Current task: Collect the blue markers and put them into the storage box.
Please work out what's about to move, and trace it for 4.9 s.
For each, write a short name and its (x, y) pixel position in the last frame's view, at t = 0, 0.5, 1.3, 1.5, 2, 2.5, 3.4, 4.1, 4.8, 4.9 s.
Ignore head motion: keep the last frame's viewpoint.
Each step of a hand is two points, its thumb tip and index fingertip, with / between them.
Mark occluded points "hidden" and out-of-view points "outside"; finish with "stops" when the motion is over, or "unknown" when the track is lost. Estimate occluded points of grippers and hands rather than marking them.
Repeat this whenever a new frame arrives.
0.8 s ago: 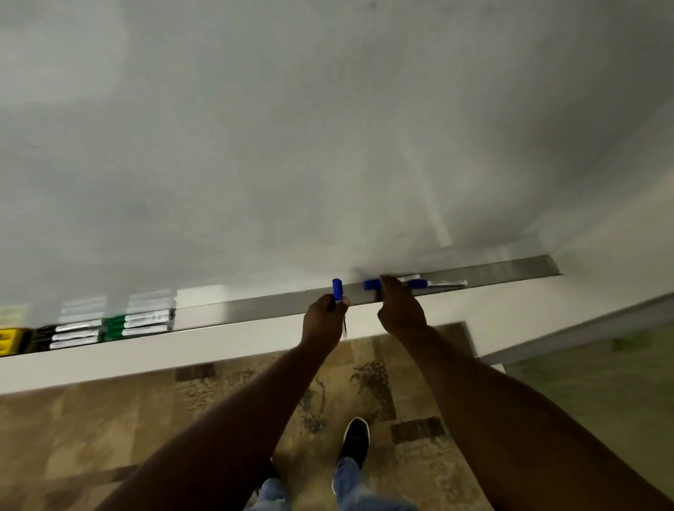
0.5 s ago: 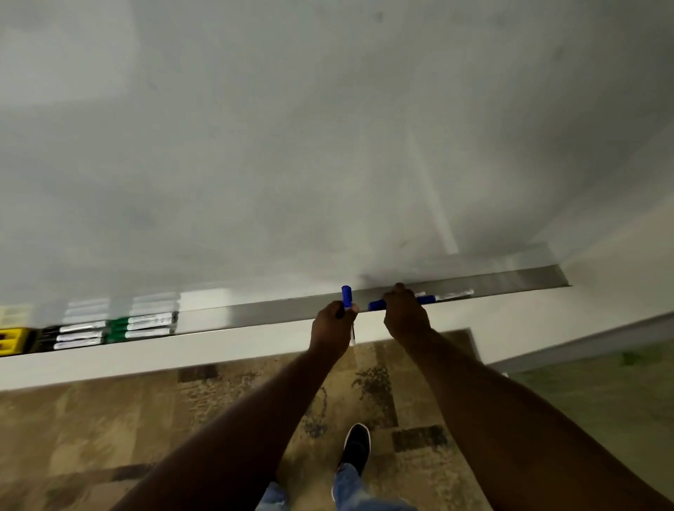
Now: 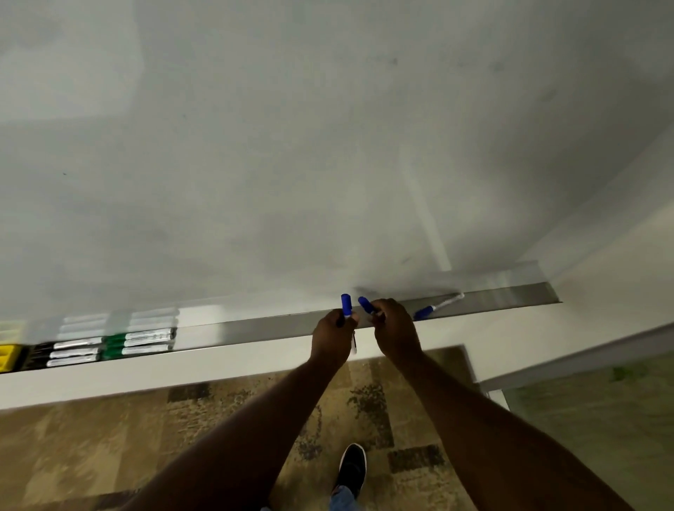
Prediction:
blue-capped marker: (350, 320) (354, 317) (352, 312) (352, 310) (317, 312) (253, 325) (164, 341) (208, 342) (200, 342) (200, 342)
blue-capped marker: (375, 314) (359, 316) (359, 313) (359, 311) (326, 311) (261, 320) (169, 335) (210, 334) (202, 334) (202, 334)
blue-capped marker: (439, 306) (439, 306) (442, 306) (428, 313) (330, 310) (230, 334) (103, 340) (161, 331) (152, 329) (152, 328)
left hand: (356, 314)/(357, 323) (356, 311)/(361, 316) (361, 308)/(354, 319) (361, 306)/(355, 316) (325, 306)/(324, 313) (255, 312)/(261, 314) (169, 327)/(173, 331) (180, 341)/(175, 326) (177, 343)/(178, 330) (177, 343)/(181, 332)
right hand: (372, 314)/(372, 306) (366, 316)/(362, 305) (434, 312)/(430, 307) (415, 321)/(416, 313) (326, 302)/(330, 289) (258, 303)/(258, 302) (188, 340)/(190, 327) (225, 334)/(233, 324) stops

